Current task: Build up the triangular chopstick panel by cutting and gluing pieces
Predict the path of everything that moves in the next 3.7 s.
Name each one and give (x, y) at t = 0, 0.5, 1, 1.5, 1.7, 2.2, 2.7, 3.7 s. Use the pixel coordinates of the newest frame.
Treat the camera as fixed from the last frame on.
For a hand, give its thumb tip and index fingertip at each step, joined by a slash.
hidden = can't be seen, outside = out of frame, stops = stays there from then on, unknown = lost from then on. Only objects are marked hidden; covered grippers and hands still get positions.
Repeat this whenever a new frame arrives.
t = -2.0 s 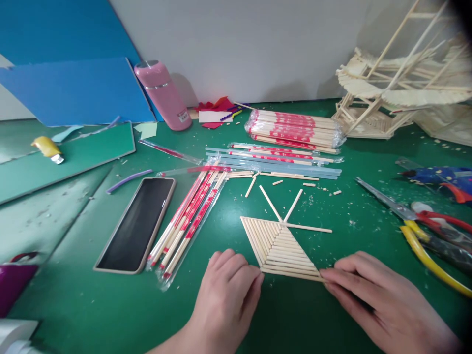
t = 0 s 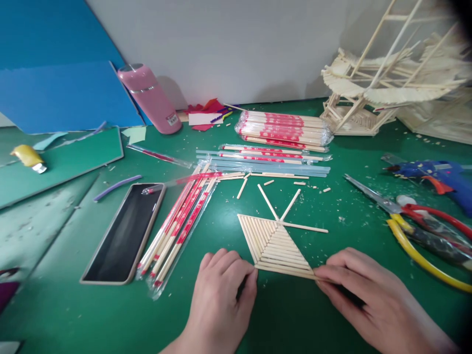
left hand: (251, 266)/(253, 284) (251, 271)/(252, 278) (254, 264)/(256, 273) (255, 269)/(256, 273) (256, 268)/(256, 272) (257, 269)/(256, 273) (257, 269)/(257, 273) (253, 266)/(251, 273)
right hand: (324, 285)/(315, 281) (325, 285)/(317, 283) (324, 280)/(312, 279) (325, 275)/(314, 275) stops

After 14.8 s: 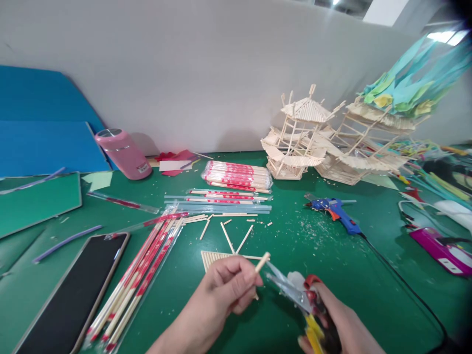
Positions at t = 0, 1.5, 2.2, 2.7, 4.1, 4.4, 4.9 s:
triangular chopstick panel with spokes: (225, 258) (225, 258) (225, 258) (225, 258) (226, 278) stops
wooden chopstick piece: (260, 265) hidden (253, 323) hidden (237, 302) stops
red and yellow scissors: (308, 306) (325, 267) stops

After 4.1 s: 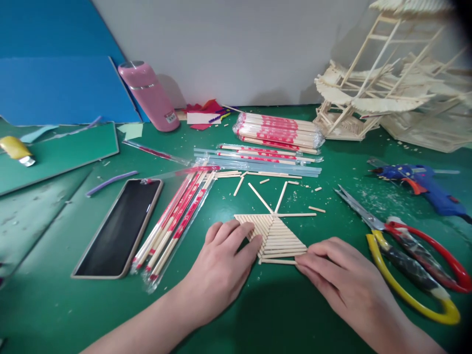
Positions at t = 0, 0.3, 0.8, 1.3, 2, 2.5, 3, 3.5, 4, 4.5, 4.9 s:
wooden chopstick piece: (279, 262) (279, 261) (279, 261) (279, 262) (278, 261) (278, 262) (277, 260) (286, 257) stops
left hand: (249, 254)/(265, 241) (254, 259)/(265, 245) (259, 259)/(264, 246) (260, 259)/(265, 245) (260, 257)/(265, 245) stops
right hand: (306, 266)/(295, 264) (305, 265)/(296, 264) (304, 263)/(297, 263) (304, 264)/(297, 265) (304, 265)/(295, 264) (304, 266)/(292, 266) (303, 265)/(293, 265) (310, 259)/(307, 252) (319, 259)/(316, 260) (322, 258)/(317, 263) (318, 258)/(316, 261)

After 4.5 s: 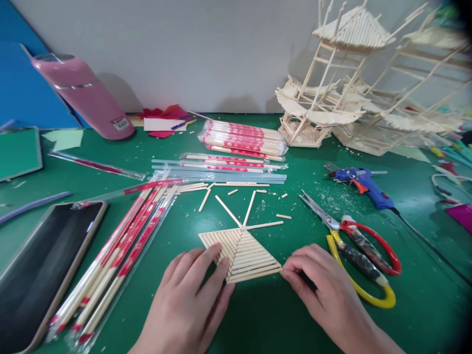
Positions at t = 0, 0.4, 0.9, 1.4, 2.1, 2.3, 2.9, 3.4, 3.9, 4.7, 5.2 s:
wooden chopstick piece: (254, 275) (253, 275) (255, 274) (253, 276) (255, 274) (255, 273) (255, 272) (273, 265) (274, 265) (255, 282) (258, 281)
left hand: (222, 283)/(232, 265) (223, 282)/(231, 264) (224, 281)/(231, 264) (218, 286)/(233, 269) (220, 277)/(233, 270) (222, 278)/(233, 267) (222, 280)/(233, 267) (258, 284)/(269, 266) (255, 280)/(267, 267) (230, 288)/(231, 286) (232, 290)/(243, 280)
right hand: (290, 270)/(285, 277) (286, 270)/(285, 275) (284, 270)/(278, 268) (286, 273)/(281, 271) (288, 270)/(281, 268) (288, 269)/(280, 267) (288, 268)/(279, 264) (290, 267)/(280, 266) (291, 270)/(282, 263) (284, 276)/(279, 269) (286, 278)/(276, 274)

